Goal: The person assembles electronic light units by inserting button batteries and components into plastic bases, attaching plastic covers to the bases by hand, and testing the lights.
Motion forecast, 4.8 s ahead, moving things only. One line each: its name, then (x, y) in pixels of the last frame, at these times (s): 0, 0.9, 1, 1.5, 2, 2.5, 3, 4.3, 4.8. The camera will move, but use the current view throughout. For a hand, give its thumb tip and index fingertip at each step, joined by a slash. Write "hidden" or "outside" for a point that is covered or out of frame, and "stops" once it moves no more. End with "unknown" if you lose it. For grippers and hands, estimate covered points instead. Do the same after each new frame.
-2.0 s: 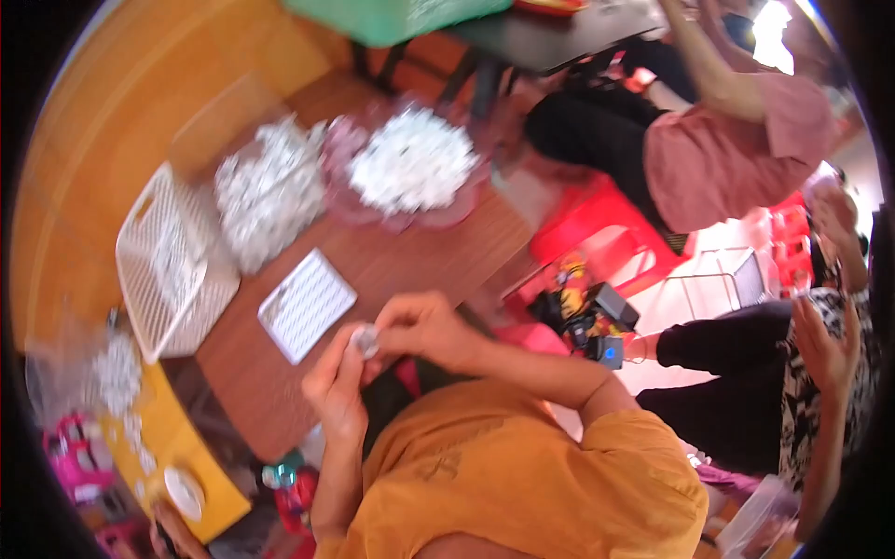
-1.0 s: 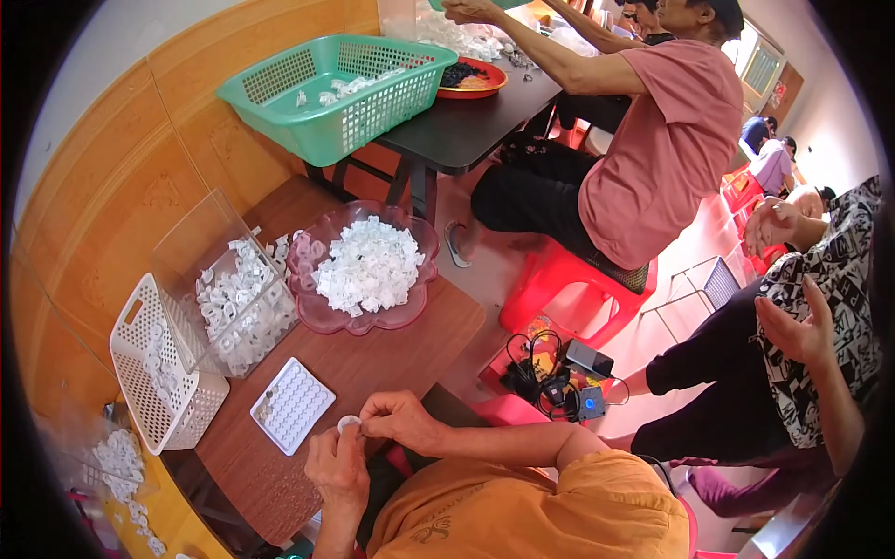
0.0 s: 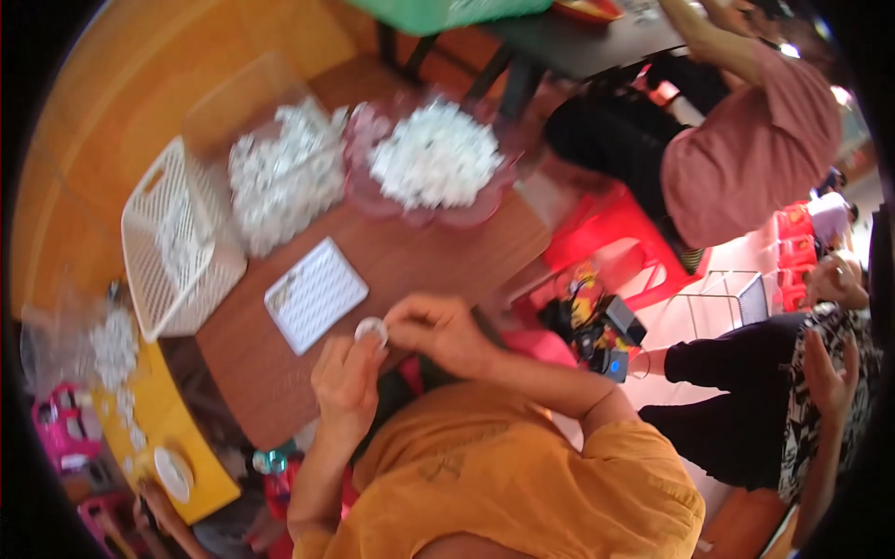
round white plastic light base: (371, 333) (369, 343) (370, 343) (376, 348) (378, 350) (381, 348) (378, 344) (324, 341) (322, 341)
silver button battery: hidden (378, 340) (379, 341) (381, 344) (386, 352) (384, 349) (380, 347) (326, 343) (324, 343)
left hand: (378, 353)/(376, 338) (380, 363)/(378, 342) (381, 365)/(379, 344) (383, 371)/(384, 346) (387, 377)/(388, 351) (393, 370)/(387, 345) (388, 362)/(358, 326) (315, 350)/(322, 329) (312, 349)/(320, 329)
right hand: (393, 332)/(388, 330) (389, 339)/(384, 327) (390, 340)/(385, 328) (395, 342)/(388, 333) (398, 347)/(392, 336) (391, 340)/(394, 323) (384, 338)/(383, 322) (317, 279)/(310, 277) (312, 278)/(312, 274)

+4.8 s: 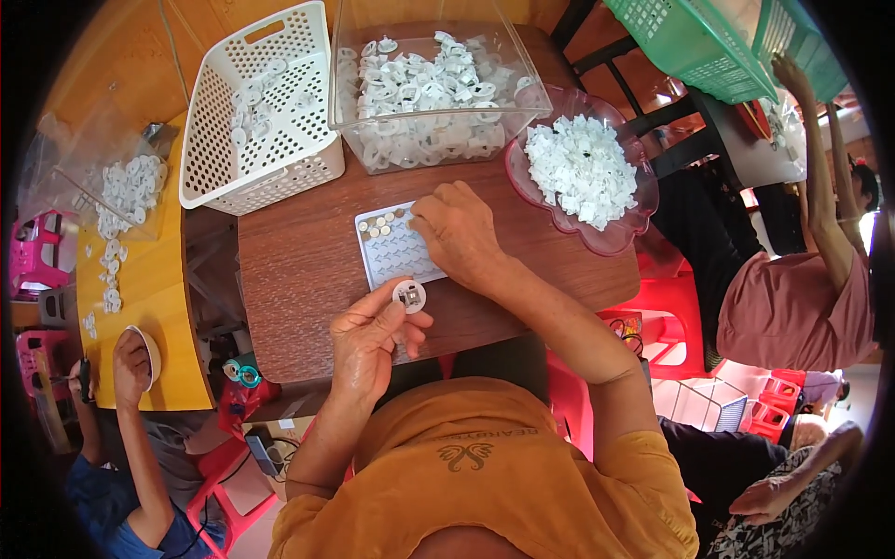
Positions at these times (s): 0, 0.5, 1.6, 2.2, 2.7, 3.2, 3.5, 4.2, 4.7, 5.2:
round white plastic light base: (408, 296) (408, 296) (423, 305) (433, 311) (448, 309) (451, 323) stops
left hand: (397, 302)/(408, 281) (396, 300)/(408, 281) (419, 313)/(423, 292) (432, 318)/(437, 299) (442, 316)/(450, 294) (445, 330)/(453, 309) stops
right hand: (419, 222)/(423, 218) (427, 235)/(428, 231) (443, 326)/(447, 311) (448, 342)/(460, 322) (469, 321)/(474, 306) (470, 323)/(476, 315) (472, 324)/(476, 318) (470, 330)/(473, 322) stops

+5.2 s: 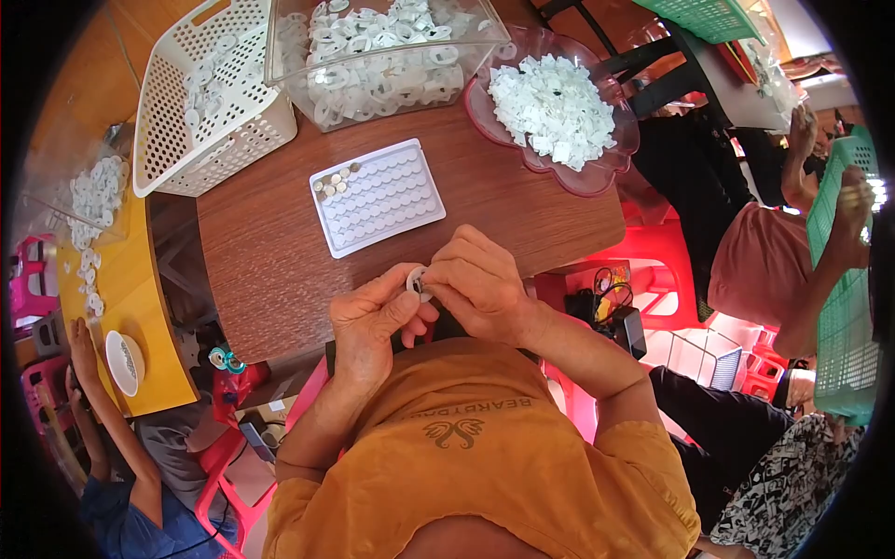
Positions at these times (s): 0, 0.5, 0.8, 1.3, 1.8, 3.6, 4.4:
left hand: (415, 290)/(422, 269) (413, 288)/(419, 263) (413, 291)/(420, 267) (416, 290)/(420, 264) (411, 285)/(415, 261) (393, 282)/(406, 255) (391, 284)/(403, 258)

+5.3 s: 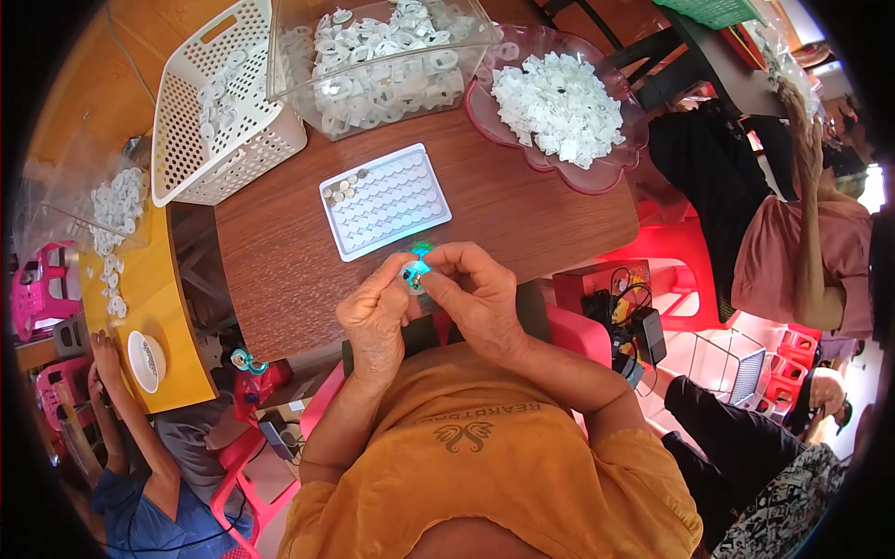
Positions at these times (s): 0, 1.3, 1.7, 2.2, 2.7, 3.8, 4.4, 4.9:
round white plastic light base: (415, 275) (419, 274) (429, 288) (435, 346) (460, 401) (434, 410) (437, 393) (452, 367)
silver button battery: (417, 278) hidden hidden hidden (463, 402) (438, 408) (441, 392) (455, 365)
left hand: (399, 278)/(408, 256) (412, 264)/(422, 255) (424, 277)/(435, 269) (433, 333)/(443, 323) (447, 402)/(457, 378) (425, 410)/(429, 388) (429, 395)/(433, 368) (443, 368)/(455, 345)
right hand: (427, 278)/(429, 266) (428, 275)/(427, 265) (439, 286)/(438, 280) (446, 340)/(443, 337) (475, 397)/(475, 393) (449, 405)/(445, 398) (452, 391)/(449, 384) (471, 354)/(468, 347)

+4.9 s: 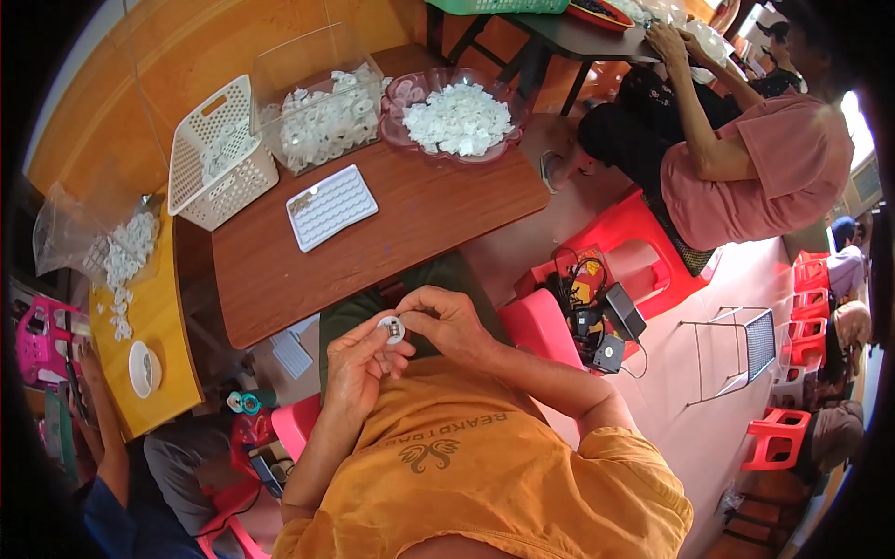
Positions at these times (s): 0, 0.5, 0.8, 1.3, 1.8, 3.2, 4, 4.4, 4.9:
round white plastic light base: (392, 330) (375, 314) (373, 307) (382, 283) (366, 243) (354, 243) (368, 253) (372, 253) (375, 256)
silver button battery: (394, 328) (378, 313) (376, 306) (385, 282) (368, 242) (356, 241) hidden hidden hidden
small white plastic cover: hidden hidden hidden hidden (410, 170) (370, 244) stops
left hand: (381, 327)/(395, 314) (363, 308)/(377, 300) (362, 299)/(376, 294) (370, 274)/(385, 273) (371, 248)/(372, 234) (366, 250)/(351, 229) (354, 249)/(371, 243) (357, 249)/(373, 242) (362, 250)/(376, 246)
right hand: (406, 315)/(404, 310) (462, 141)/(463, 134) (455, 151)/(451, 149) (459, 152)/(456, 150) (420, 160)/(420, 166) (380, 243)/(379, 241) (383, 244)/(376, 233) (385, 242)/(380, 231) (384, 245)/(385, 236)

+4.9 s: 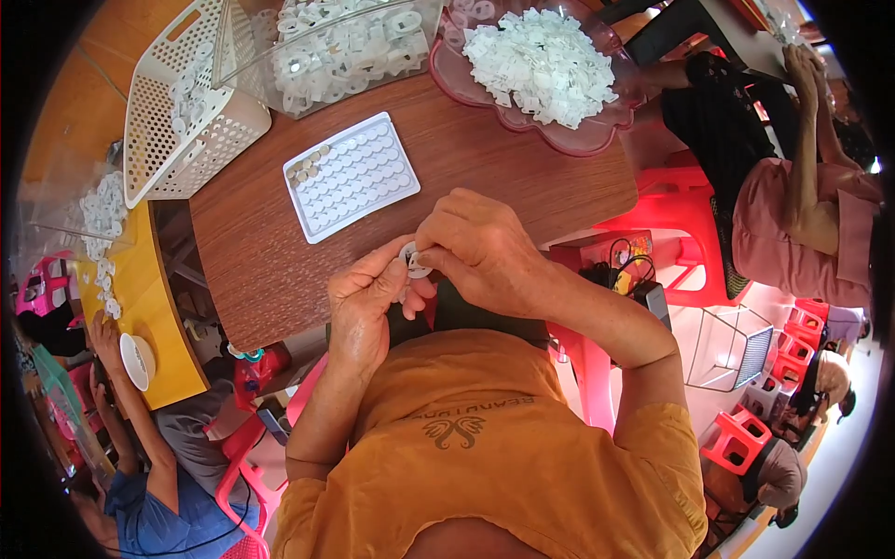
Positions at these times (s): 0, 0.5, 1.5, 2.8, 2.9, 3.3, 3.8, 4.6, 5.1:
round white plastic light base: (415, 260) (420, 263) (426, 271) (431, 274) (429, 273) (431, 273) (432, 275) (432, 274) (424, 266)
small white plastic cover: (418, 259) (421, 261) (428, 270) (432, 273) (432, 271) (432, 272) (433, 274) (429, 269) (427, 266)
left hand: (398, 256)/(416, 238) (403, 260)/(417, 241) (409, 266)/(423, 244) (413, 271)/(428, 252) (412, 270)/(428, 251) (413, 270)/(427, 251) (415, 271)/(430, 254) (421, 270)/(434, 255) (410, 263)/(425, 246)
right hand: (431, 253)/(436, 245) (430, 257)/(436, 249) (439, 261)/(442, 255) (443, 259)/(445, 253) (443, 259)/(446, 253) (441, 263)/(446, 259) (440, 268)/(446, 261) (446, 290)/(446, 271) (438, 264)/(445, 251)

